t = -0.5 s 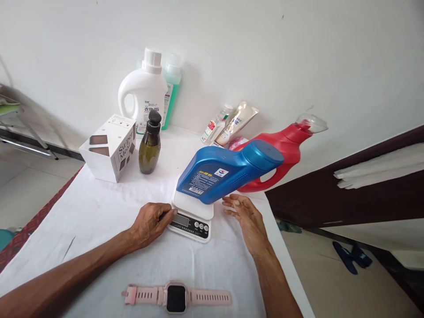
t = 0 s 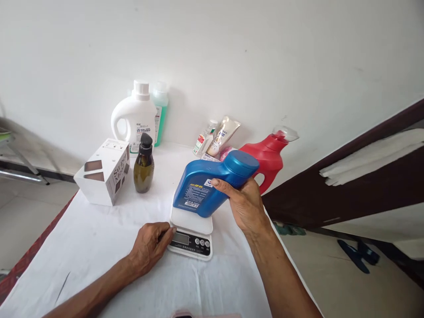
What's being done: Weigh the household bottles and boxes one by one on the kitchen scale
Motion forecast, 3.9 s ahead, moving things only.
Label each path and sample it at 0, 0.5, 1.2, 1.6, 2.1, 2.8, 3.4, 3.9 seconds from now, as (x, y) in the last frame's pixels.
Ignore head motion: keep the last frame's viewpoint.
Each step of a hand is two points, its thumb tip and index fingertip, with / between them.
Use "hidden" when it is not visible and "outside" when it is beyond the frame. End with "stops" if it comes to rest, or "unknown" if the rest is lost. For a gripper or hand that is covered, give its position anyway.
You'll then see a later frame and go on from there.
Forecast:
blue plastic bottle: (209, 185) (207, 154) (209, 148) (210, 144) stops
dark olive pump bottle: (144, 168) (144, 168) (144, 168) (144, 168) (177, 166) (208, 191) (218, 159) (218, 159)
right hand: (213, 176)/(218, 169) (208, 141)/(220, 140) unknown

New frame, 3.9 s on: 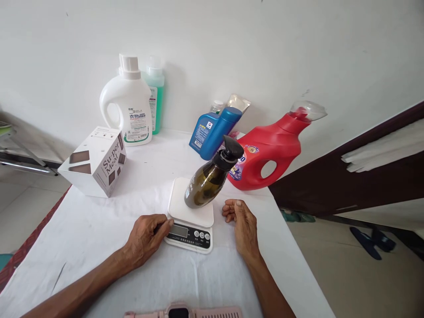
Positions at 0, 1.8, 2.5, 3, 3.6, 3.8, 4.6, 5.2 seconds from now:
white Super Meal box: (95, 162) (95, 162) (95, 162) (116, 166) (205, 190) (262, 193) stops
left hand: (170, 219)/(158, 235) (168, 219)/(155, 234) (119, 178)/(68, 148) (109, 178)/(66, 158) (204, 221)/(180, 162) (153, 183)/(153, 171) (146, 187)/(144, 191) (171, 188)/(166, 165)
right hand: (237, 199)/(225, 205) (213, 190)/(226, 184) (230, 205)/(225, 204) (231, 206)/(227, 207) (234, 204)/(230, 208) (234, 203)/(229, 208) (233, 202)/(228, 207) (238, 213)/(239, 199)

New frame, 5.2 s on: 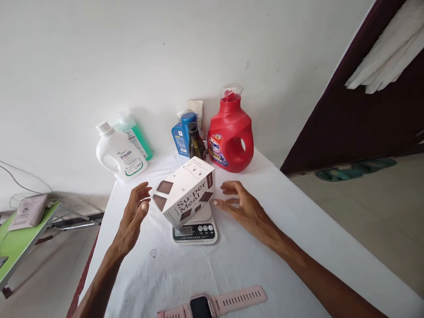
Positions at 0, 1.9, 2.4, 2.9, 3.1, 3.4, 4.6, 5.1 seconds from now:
white detergent jug: (120, 154) (120, 154) (116, 165) (100, 205) (113, 191) (156, 175) (173, 172) (173, 172)
left hand: (143, 200)/(147, 185) (111, 163)/(98, 166) (110, 167)/(111, 179) (81, 215)/(78, 237) (84, 207)/(85, 233) (137, 187)/(128, 210) (150, 206)/(147, 217) (151, 206)/(148, 216)

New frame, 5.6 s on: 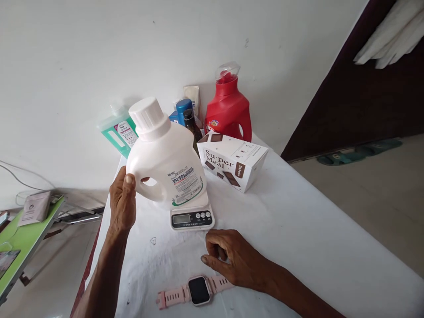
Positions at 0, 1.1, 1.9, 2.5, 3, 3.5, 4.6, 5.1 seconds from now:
white detergent jug: (166, 161) (264, 157) (271, 153) stops
clear jug of green liquid: (120, 130) (120, 130) (120, 130) (126, 137) (105, 178) (126, 172) (166, 160) (166, 160)
left hand: (127, 174)/(141, 180) (251, 162)/(235, 171) (145, 138)/(137, 139) (115, 128)/(114, 135) (86, 174)/(82, 191) (86, 174)/(89, 193) (132, 189)/(145, 198) (150, 196)/(151, 207)
right hand: (206, 259)/(219, 261) (200, 280)/(211, 268) (206, 265)/(217, 265) unknown

